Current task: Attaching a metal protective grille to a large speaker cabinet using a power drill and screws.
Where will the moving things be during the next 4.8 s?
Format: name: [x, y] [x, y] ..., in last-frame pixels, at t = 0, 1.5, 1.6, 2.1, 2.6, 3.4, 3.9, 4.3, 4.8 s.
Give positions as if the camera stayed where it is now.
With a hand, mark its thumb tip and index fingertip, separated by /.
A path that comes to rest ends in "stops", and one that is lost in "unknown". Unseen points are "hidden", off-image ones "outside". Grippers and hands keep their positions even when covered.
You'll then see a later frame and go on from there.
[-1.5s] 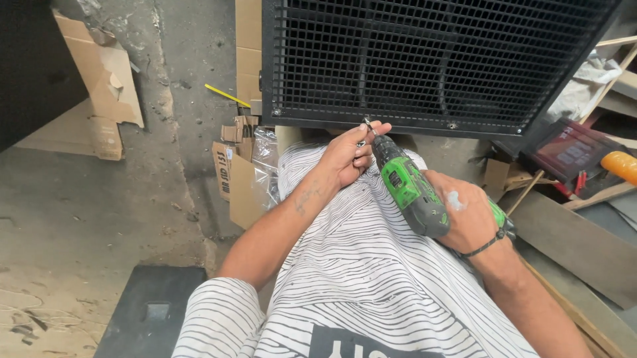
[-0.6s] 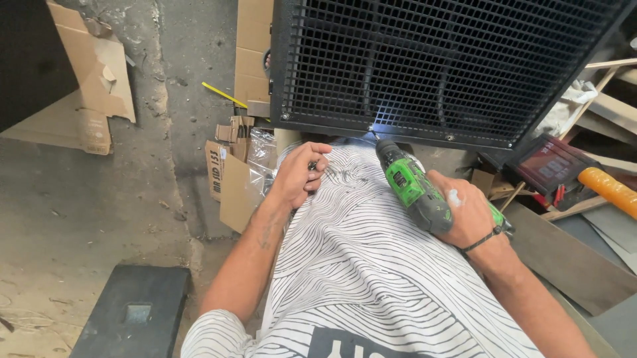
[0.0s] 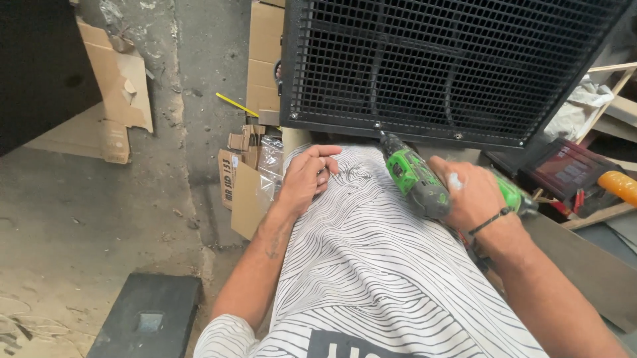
green and black cordless drill: [416, 181] [526, 228] [523, 224] [512, 202] [512, 196] [514, 193] [507, 187] [507, 189] outside
handful of small screws: [321, 173] [457, 163] hidden hidden hidden hidden [389, 185] [414, 190] [529, 177]
small dark screw: hidden [438, 151] [436, 151] [448, 139] [451, 138] [460, 137] stops
left hand: [326, 160]/[338, 150] [477, 137]/[469, 153] [472, 135]/[466, 153] [460, 138]/[466, 143] [462, 137]/[467, 142] [413, 166]/[417, 154] [398, 173]/[407, 162] [428, 174]/[433, 168] [575, 160]/[572, 167]
right hand: [430, 183]/[432, 180] [528, 235]/[519, 213] [524, 230]/[517, 210] [518, 217]/[522, 209] [519, 212]/[528, 205] [529, 208]/[535, 198] [525, 203]/[523, 190] [529, 204]/[523, 187] [635, 214]/outside

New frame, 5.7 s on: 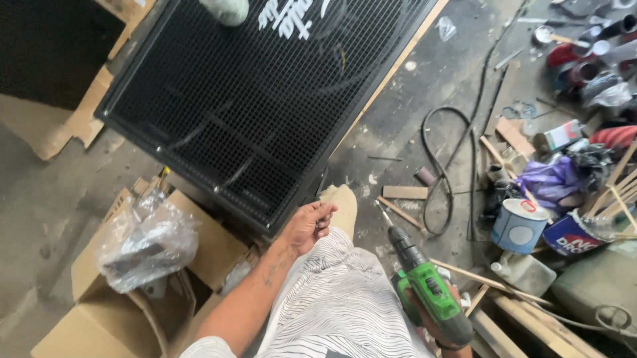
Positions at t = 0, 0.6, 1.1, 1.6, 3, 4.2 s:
green and black cordless drill: [430, 290] [513, 158] outside outside outside outside
small dark screw: hidden [473, 41] outside outside outside outside
left hand: [332, 204]/[336, 209] [461, 24]/[465, 36] outside outside outside outside
right hand: [409, 291]/[421, 278] [479, 153]/[497, 145] outside outside outside outside

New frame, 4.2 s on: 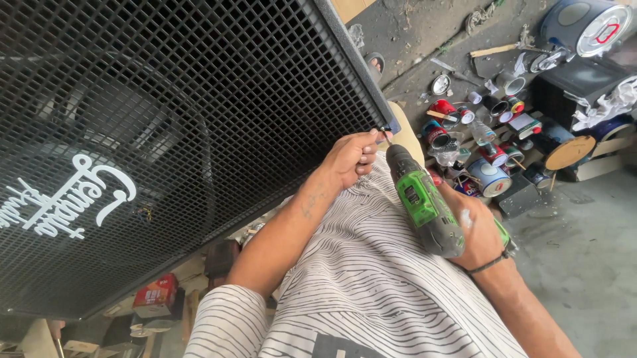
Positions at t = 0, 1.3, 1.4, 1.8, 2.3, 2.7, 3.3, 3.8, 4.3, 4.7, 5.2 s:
green and black cordless drill: [423, 203] outside outside hidden hidden hidden hidden hidden hidden hidden hidden
small dark screw: hidden [549, 24] [543, 0] outside hidden hidden hidden outside outside outside outside
left hand: [378, 130]/[384, 136] [472, 67]/[483, 27] [459, 51]/[472, 8] outside unknown
right hand: [426, 217]/[430, 201] outside outside unknown

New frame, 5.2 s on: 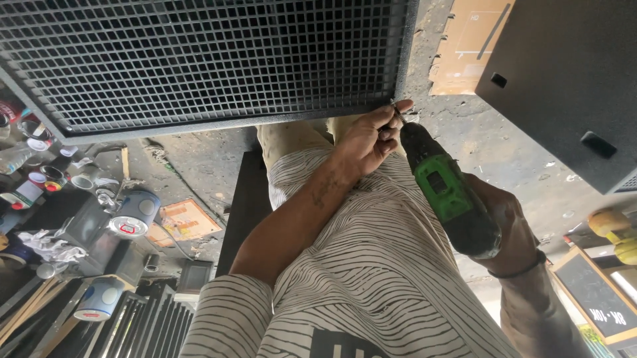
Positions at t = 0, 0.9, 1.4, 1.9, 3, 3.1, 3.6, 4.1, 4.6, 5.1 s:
green and black cordless drill: [446, 191] [432, 177] [433, 174] [432, 178] [431, 167] [434, 161] [411, 227] [338, 252] [289, 271] [240, 223]
small dark screw: [394, 105] [388, 101] [387, 99] [389, 100] [386, 100] [385, 98] [380, 89] stops
small dark screw: hidden hidden hidden hidden hidden hidden hidden [260, 139] [211, 165] [206, 131]
left hand: [394, 111]/[411, 106] [386, 104]/[406, 100] [387, 102]/[406, 100] [387, 102]/[406, 99] [384, 105]/[400, 104] [376, 115]/[387, 124] [298, 145]/[300, 143] [229, 162]/[227, 165] [177, 185]/[176, 192] [181, 135]/[183, 146]
right hand: [455, 205]/[452, 205] [440, 198]/[441, 193] [443, 200]/[442, 194] [446, 197]/[448, 176] [443, 179]/[442, 169] [447, 185]/[443, 160] [417, 262]/[404, 220] [321, 267]/[318, 255] [274, 290]/[280, 283] [246, 240]/[239, 207]

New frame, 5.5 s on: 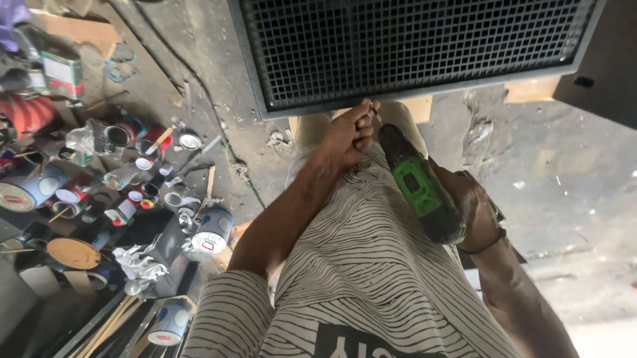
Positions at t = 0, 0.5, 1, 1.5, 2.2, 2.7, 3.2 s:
green and black cordless drill: [418, 187] [416, 167] [410, 150] [410, 151] [407, 143] [416, 146] [527, 158]
small dark screw: [372, 107] [377, 98] [372, 96] [371, 95] [364, 88] stops
left hand: [365, 102]/[378, 104] [364, 102]/[378, 98] [364, 100]/[378, 98] [364, 98]/[375, 96] [312, 131]/[329, 119] [328, 128]/[343, 123] [432, 103]/[440, 100]
right hand: [423, 195]/[419, 174] [422, 183]/[420, 161] [423, 170]/[425, 146] [425, 175]/[427, 134] [424, 163]/[424, 127] [429, 160]/[428, 136] [508, 186]/[512, 166]

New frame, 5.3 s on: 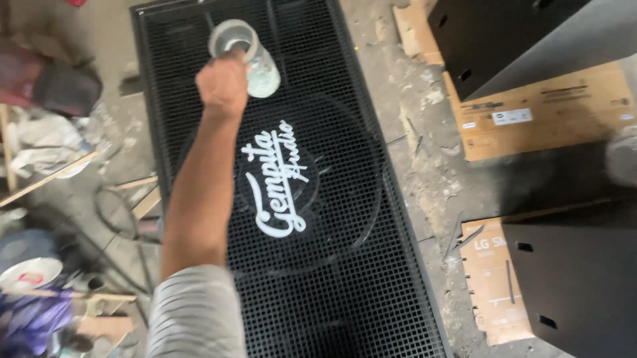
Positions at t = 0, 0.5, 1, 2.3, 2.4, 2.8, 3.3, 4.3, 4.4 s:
clear plastic jar: [247, 60] [171, 154] [170, 209] hidden hidden hidden hidden hidden hidden
left hand: [243, 67]/[237, 57] [178, 147]/[170, 158] [286, 323]/[291, 321] outside outside outside outside outside outside

